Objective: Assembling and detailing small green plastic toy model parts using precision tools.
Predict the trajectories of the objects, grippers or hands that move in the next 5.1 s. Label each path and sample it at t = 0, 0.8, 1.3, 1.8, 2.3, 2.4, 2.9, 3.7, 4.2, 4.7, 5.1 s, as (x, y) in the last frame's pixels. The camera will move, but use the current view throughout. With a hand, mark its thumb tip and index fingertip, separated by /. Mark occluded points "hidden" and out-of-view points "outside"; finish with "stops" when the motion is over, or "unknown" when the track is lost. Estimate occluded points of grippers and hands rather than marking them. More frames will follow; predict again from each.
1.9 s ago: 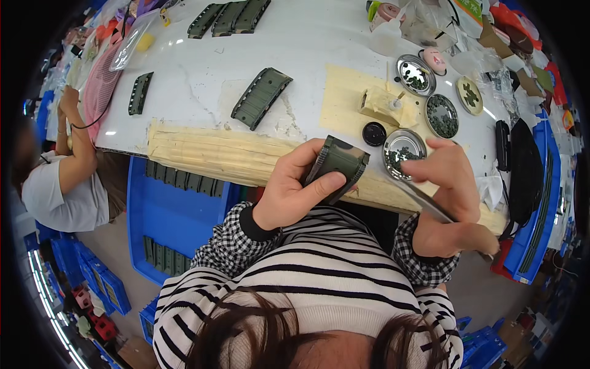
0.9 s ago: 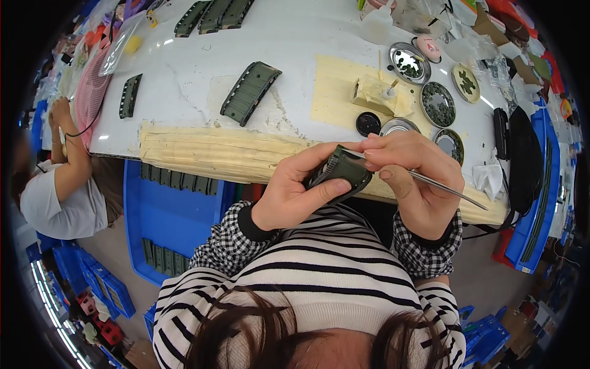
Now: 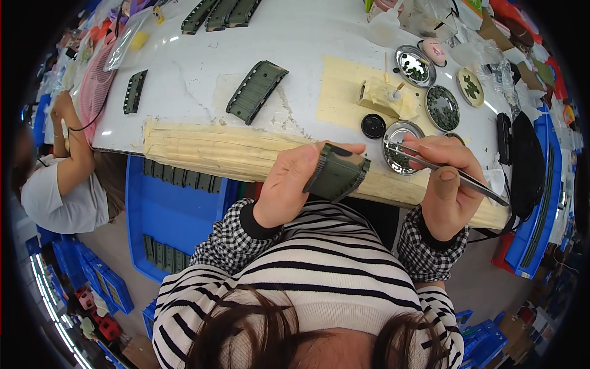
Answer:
metal tweezers: (449, 173) (458, 169) (470, 178) (449, 164) (456, 167) (454, 181) (412, 208) (424, 188) (424, 184) (425, 144) (422, 143)
green camouflage toy tank hull: (337, 173) (234, 82) stops
green camouflage toy tank hull: (243, 11) (243, 11) outside (305, 103) (339, 129) (340, 156) (351, 182) (353, 183) (351, 177) (321, 152) (313, 152)
left hand: (297, 139)/(348, 142) (233, 69)/(226, 59) (256, 5)/(238, 4) (212, 94)/(247, 61) (267, 115)/(256, 69) (319, 134)/(341, 133) (345, 151)/(355, 173) (346, 149)/(359, 175) (345, 151)/(359, 173) (330, 151)/(335, 115) (322, 146)/(333, 121)
right hand: (441, 169)/(424, 148) (454, 164)/(436, 146) (468, 157)/(461, 141) (424, 148)/(421, 145) (435, 150)/(425, 147) (427, 165)/(416, 159) (367, 196)/(372, 170) (389, 178)/(378, 168) (395, 171)/(377, 165) (401, 131)/(393, 127) (396, 129)/(390, 125)

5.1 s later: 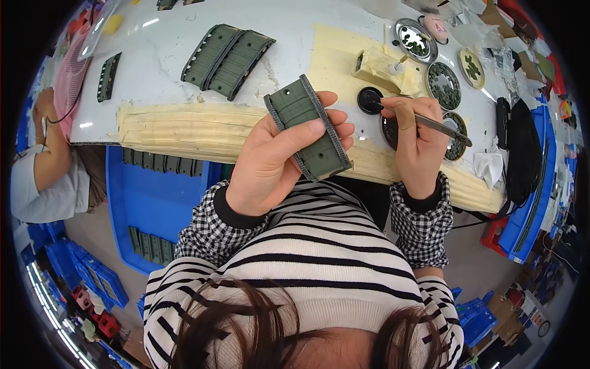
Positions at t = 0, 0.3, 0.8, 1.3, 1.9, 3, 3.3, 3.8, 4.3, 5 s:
metal tweezers: (424, 121) (453, 146) (429, 177) (426, 178) (420, 184) (416, 207) (410, 214) (405, 213) (445, 206) (453, 144)
green camouflage toy tank hull: (308, 128) (298, 126) (307, 121) (307, 122) (306, 124) (316, 129) (317, 129) (315, 130) (303, 104) (302, 111)
left hand: (315, 121)/(326, 93) (297, 112)/(306, 89) (307, 108)/(314, 90) (307, 110)/(315, 92) (308, 114)/(313, 94) (313, 115)/(316, 93) (312, 117)/(319, 91) (308, 118)/(315, 92) (234, 65)/(304, 70) (290, 83)/(306, 70)
right hand: (397, 105)/(389, 100) (424, 118)/(405, 112) (397, 159)/(377, 148) (388, 156)/(373, 144) (379, 157)/(371, 148) (372, 185)/(380, 161) (374, 178)/(381, 158) (372, 177)/(378, 157) (448, 220)/(414, 166) (432, 124)/(418, 120)

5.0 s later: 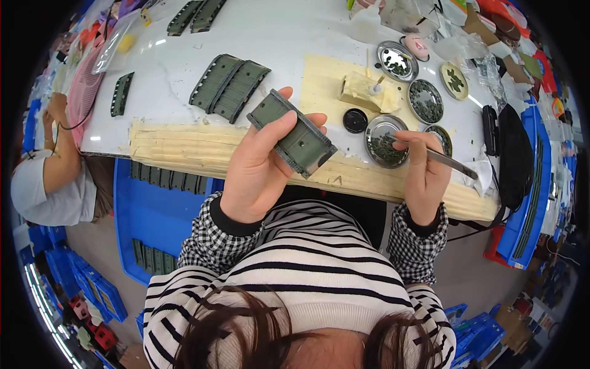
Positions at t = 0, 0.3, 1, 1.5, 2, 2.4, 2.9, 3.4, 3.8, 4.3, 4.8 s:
metal tweezers: (433, 154) (423, 152) (412, 152) (394, 207) (389, 209) (421, 152) (406, 136) (399, 182) (395, 183) (385, 196) (414, 188)
green camouflage toy tank hull: (292, 133) (300, 137) (344, 183) (338, 168) (338, 169) (318, 142) (311, 126) (322, 121) (321, 123) (319, 123) (317, 117)
left hand: (281, 109)/(296, 96) (301, 127)/(299, 101) (337, 144)/(345, 174) (329, 137)/(344, 157) (331, 141)/(348, 160) (308, 136)/(325, 104) (304, 131)/(306, 91) (305, 120)/(308, 87) (305, 121)/(308, 88) (306, 125)/(308, 87) (301, 116)/(298, 73)
right hand: (412, 138)/(399, 136) (398, 139)/(395, 137) (395, 144)/(367, 154) (347, 198)/(356, 165) (345, 200)/(350, 169) (393, 131)/(378, 127) (378, 121)/(370, 119) (373, 165)/(354, 155) (364, 163)/(351, 154) (350, 174)/(345, 158) (423, 193)/(377, 159)

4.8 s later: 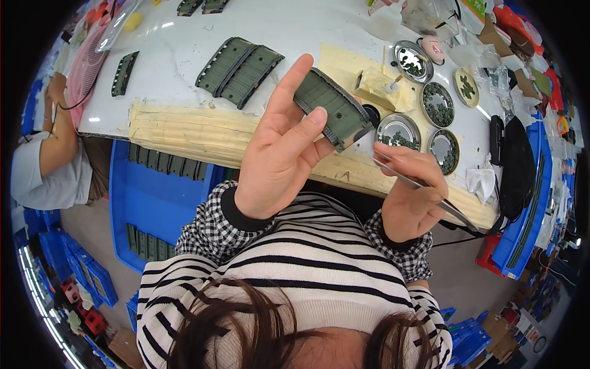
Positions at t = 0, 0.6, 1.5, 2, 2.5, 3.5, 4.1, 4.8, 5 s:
metal tweezers: (427, 191) (437, 194) (438, 182) (413, 219) (450, 191) (444, 168) (418, 135) (439, 156) (429, 165)
green camouflage toy tank hull: (333, 109) (319, 69) (370, 112) (357, 117) (337, 107) (332, 104) (306, 92) (306, 95) (313, 98)
left hand: (318, 107)/(316, 62) (275, 47)/(316, 53) (326, 80)/(350, 87) (334, 90)/(331, 88) (352, 118)/(293, 71) (347, 116)/(290, 73) (316, 98)/(266, 71) (307, 93)/(271, 69) (320, 101)/(274, 74)
right hand: (436, 197)/(391, 158) (449, 199)/(402, 161) (383, 196)/(449, 142) (373, 195)/(388, 165) (437, 177)/(410, 154) (441, 155)/(404, 142) (394, 121)/(390, 117) (419, 139)/(400, 135) (413, 150)/(385, 138)

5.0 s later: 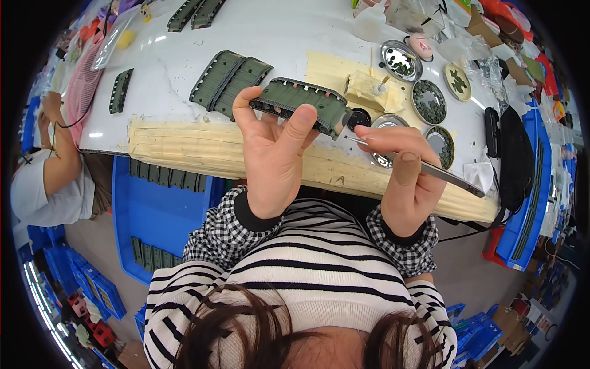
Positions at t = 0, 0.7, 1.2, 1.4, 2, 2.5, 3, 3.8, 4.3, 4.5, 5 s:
metal tweezers: (419, 163) (412, 171) (413, 173) (413, 174) (423, 178) (438, 190) (413, 157) (460, 170) (434, 101) (425, 98) (458, 163)
green camouflage toy tank hull: (301, 106) (302, 111) (306, 111) (305, 110) (315, 110) (330, 99) (333, 101) (327, 183) (316, 161) (314, 160) (319, 163)
left hand: (307, 109)/(262, 85) (311, 115)/(262, 88) (313, 116)/(264, 85) (311, 117)/(263, 86) (292, 105)/(281, 78) (287, 74)/(328, 86) (287, 75)/(338, 85) (315, 196)/(345, 174) (320, 174)/(328, 137) (320, 169)/(326, 131) (325, 162)/(324, 115)
right hand: (401, 150)/(373, 141) (375, 150)/(363, 140) (381, 155)/(365, 144) (378, 154)/(365, 144) (413, 174)/(382, 143) (442, 195)/(406, 147) (382, 135)/(390, 106) (447, 134)/(446, 109) (419, 94)/(427, 94) (422, 98)/(427, 96) (432, 135)/(433, 119)

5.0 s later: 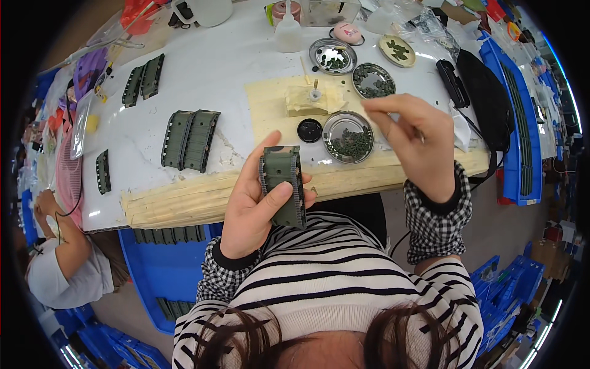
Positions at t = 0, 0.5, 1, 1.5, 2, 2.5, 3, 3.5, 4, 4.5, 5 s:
metal tweezers: (415, 132) (349, 221) (342, 231) (354, 190) (334, 202) (366, 196) (424, 129) (418, 134) (414, 140) (352, 215) (365, 194)
green camouflage toy tank hull: (283, 184) (286, 180) (284, 182) (289, 179) (291, 180) (297, 177) (285, 179) (285, 178) (290, 182) (303, 174) (301, 182)
left hand: (286, 182)/(274, 139) (283, 185)/(302, 184) (289, 184)/(299, 176) (293, 186)/(270, 134) (296, 190)/(278, 142) (302, 185)/(285, 140) (294, 182)/(278, 138) (294, 181)/(278, 139) (297, 181)/(286, 140) (308, 167)/(319, 171) (303, 171)/(291, 136)
right hand: (378, 116)/(372, 101) (304, 193)/(299, 183) (311, 192)/(307, 179) (319, 155)/(318, 143) (324, 164)/(316, 147) (337, 170)/(329, 143) (419, 126)/(417, 116) (405, 130)/(408, 121) (408, 126)/(406, 120) (334, 180)/(319, 158) (324, 167)/(324, 154)

